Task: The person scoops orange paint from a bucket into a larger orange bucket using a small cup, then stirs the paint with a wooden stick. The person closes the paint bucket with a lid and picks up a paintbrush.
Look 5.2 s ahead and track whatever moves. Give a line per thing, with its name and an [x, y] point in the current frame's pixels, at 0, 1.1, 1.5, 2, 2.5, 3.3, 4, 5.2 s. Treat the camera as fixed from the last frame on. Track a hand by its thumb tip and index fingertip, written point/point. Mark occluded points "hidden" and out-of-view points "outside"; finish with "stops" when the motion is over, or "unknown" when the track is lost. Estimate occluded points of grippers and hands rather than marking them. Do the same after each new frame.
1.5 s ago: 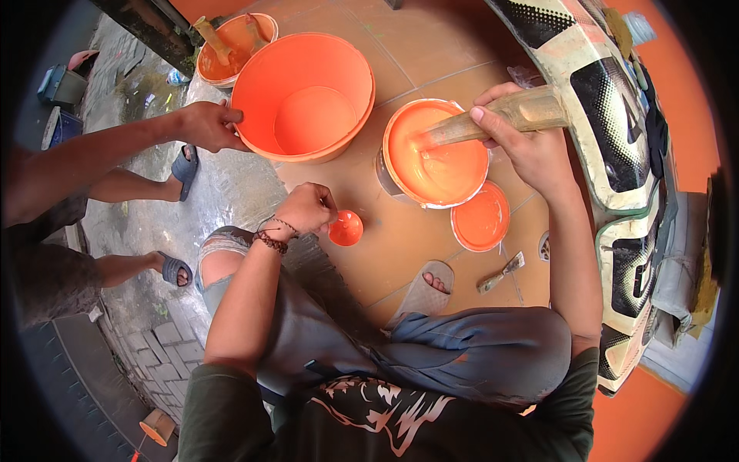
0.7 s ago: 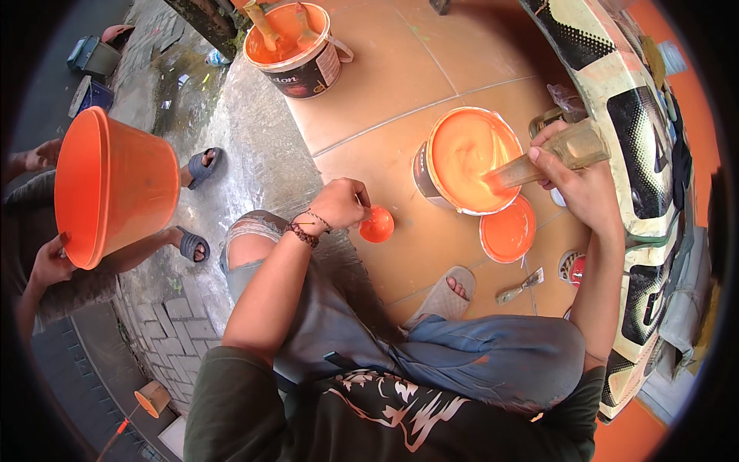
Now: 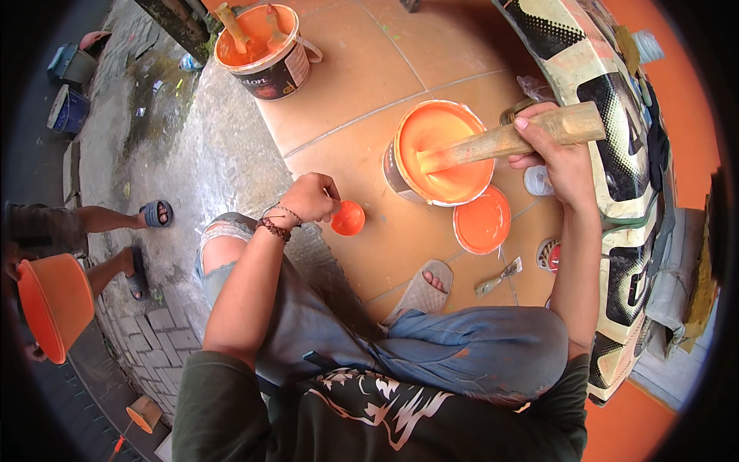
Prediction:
wooden stirring stick: [502, 141] [614, 177] [615, 183] [615, 190] [610, 188] [518, 126] [514, 113] [514, 113]
small orange cup: [346, 218] [342, 213] [344, 212] [343, 212] [342, 212] [353, 212] [386, 202] [429, 235]

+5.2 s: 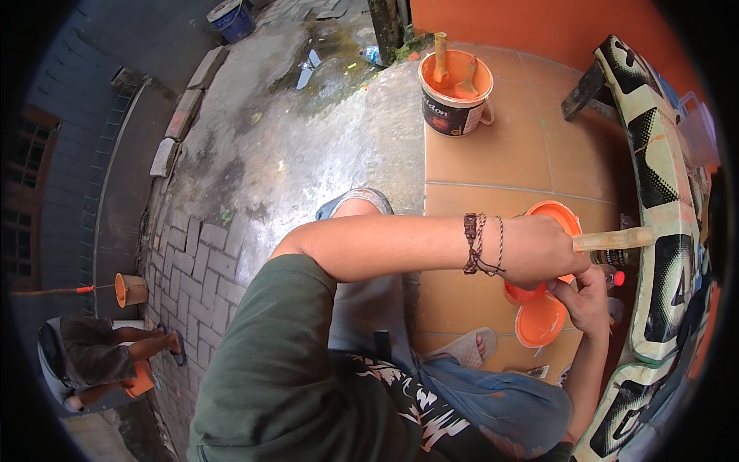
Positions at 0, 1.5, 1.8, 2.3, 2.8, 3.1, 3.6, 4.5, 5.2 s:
small orange cup: [523, 291] [554, 271] [560, 258] [596, 257] [593, 242] [601, 239] [598, 248] [605, 234] [607, 246]
left hand: [541, 278]/[567, 268] [540, 272]/[561, 210] [529, 307]/[547, 233] [459, 233]/[447, 197] [423, 259]/[418, 232] [406, 258]/[400, 233] [420, 250]/[415, 243] [425, 197]/[417, 188] [402, 201]/[385, 185]
right hand: [551, 283]/[548, 270] [568, 280]/[575, 253] [577, 271]/[586, 253] [618, 267]/[620, 258] [615, 236]/[618, 232] [625, 236]/[626, 234] [625, 248]/[626, 246] [639, 235]/[636, 227] [637, 248]/[637, 247]

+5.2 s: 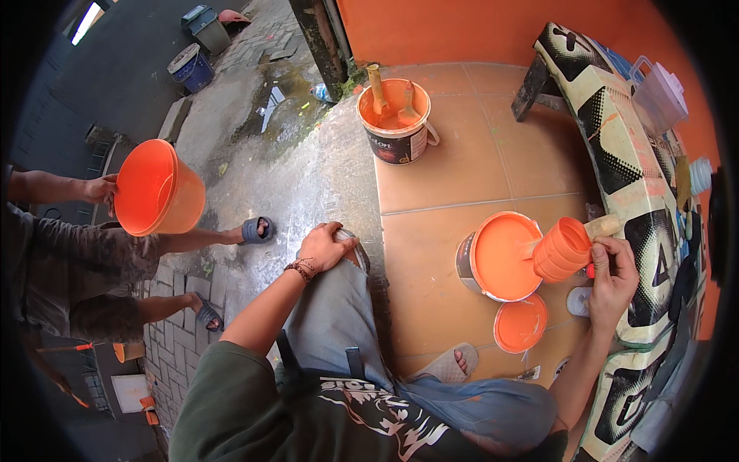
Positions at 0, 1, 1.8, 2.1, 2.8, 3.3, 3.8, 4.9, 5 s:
small orange cup: [562, 249] [562, 280] [549, 306] [555, 301] [569, 290] [568, 267] [566, 231] [556, 218] [550, 219]
left hand: [355, 240]/[339, 227] [396, 243]/[379, 230] [672, 251]/[696, 237] unknown
right hand: [597, 245]/[597, 242] [593, 276]/[597, 273] [563, 299]/[564, 294] [561, 276]/[564, 268] [596, 287]/[597, 282] [603, 266]/[603, 260] [599, 228]/[598, 222] [588, 214]/[588, 206] [583, 215]/[585, 210]

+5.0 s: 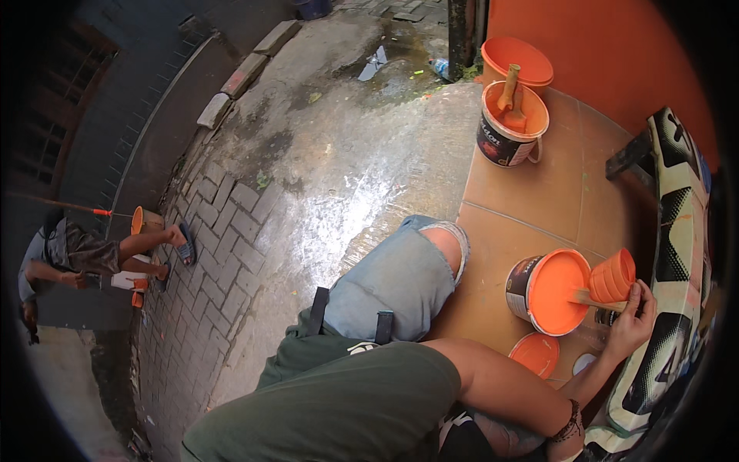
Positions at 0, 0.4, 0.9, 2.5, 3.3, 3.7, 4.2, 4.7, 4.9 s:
small orange cup: [612, 276] [620, 297] [625, 326] [596, 313] [596, 356] [610, 374] [597, 361] [596, 373] [599, 377]
large plain orange bucket: [516, 65] [516, 65] [516, 65] [528, 63] [632, 112] [590, 172] [492, 160] [403, 87] [414, 132]
left hand: outside/[550, 456] outside outside [504, 61]/[504, 62] [588, 98]/[586, 89] [543, 169]/[541, 159] [448, 172]/[440, 151] [400, 149]/[402, 149] [411, 181]/[413, 178]
right hand: [638, 287]/[640, 283] [640, 308]/[641, 307] [637, 338]/[638, 335] [618, 331]/[615, 339] [607, 384]/[611, 385] [620, 401]/[624, 401] [622, 386]/[626, 383] [623, 404]/[627, 398] [624, 409]/[626, 404]

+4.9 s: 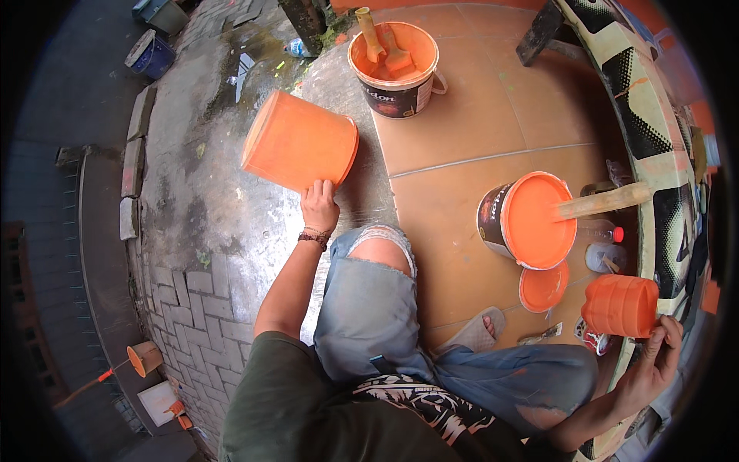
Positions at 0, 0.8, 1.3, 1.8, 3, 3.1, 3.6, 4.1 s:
small orange cup: [620, 306] [633, 273] [554, 235] [537, 231] [527, 227] [527, 225] [542, 220] [558, 219]
large plain orange bucket: [300, 143] [335, 125] [422, 170] [431, 181] [438, 169] [440, 170] [449, 174] [449, 168]
left hand: [328, 190]/[328, 187] [321, 182]/[300, 179] [385, 184]/[373, 178] [381, 192]/[372, 186] [392, 194]/[383, 191] [396, 199]/[386, 195] [409, 207]/[398, 204] [410, 198]/[397, 198]
right hand: [657, 332]/[658, 323] [662, 284]/[664, 277] [568, 200]/[570, 202] [546, 197]/[545, 195] [530, 203]/[533, 202] [534, 209]/[536, 207] [562, 233]/[566, 230] [583, 229]/[586, 226]

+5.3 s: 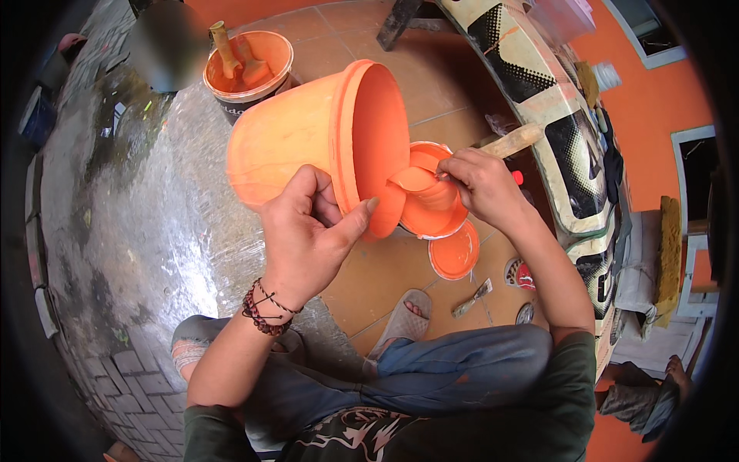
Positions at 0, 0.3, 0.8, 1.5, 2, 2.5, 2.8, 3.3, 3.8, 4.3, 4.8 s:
small orange cup: [424, 186] [417, 183] [393, 174] [414, 177] [427, 179] [417, 203] [410, 203] [411, 200] [422, 194] [449, 179] [432, 185]
large plain orange bucket: [320, 150] [317, 152] [320, 149] [335, 148] [341, 149] [350, 149] [354, 149] [359, 150] [354, 149] [345, 143] [338, 143]
left hand: [366, 206]/[337, 204] [360, 208]/[330, 206] [349, 207]/[314, 209] [340, 202]/[304, 207] [338, 201]/[310, 200] [339, 196]/[307, 200] [340, 197]/[308, 201] [340, 195]/[308, 200] [337, 191]/[303, 196] [344, 188]/[312, 191] [352, 191]/[315, 195]
right hand: [454, 177]/[444, 168] [445, 169]/[433, 164] [413, 163]/[417, 164] [367, 171]/[370, 171] [444, 172]/[443, 169] [421, 183]/[424, 182] [419, 177]/[420, 177] [422, 177]/[423, 181] [443, 191]/[442, 189] [481, 179]/[481, 172] [456, 173]/[445, 164]

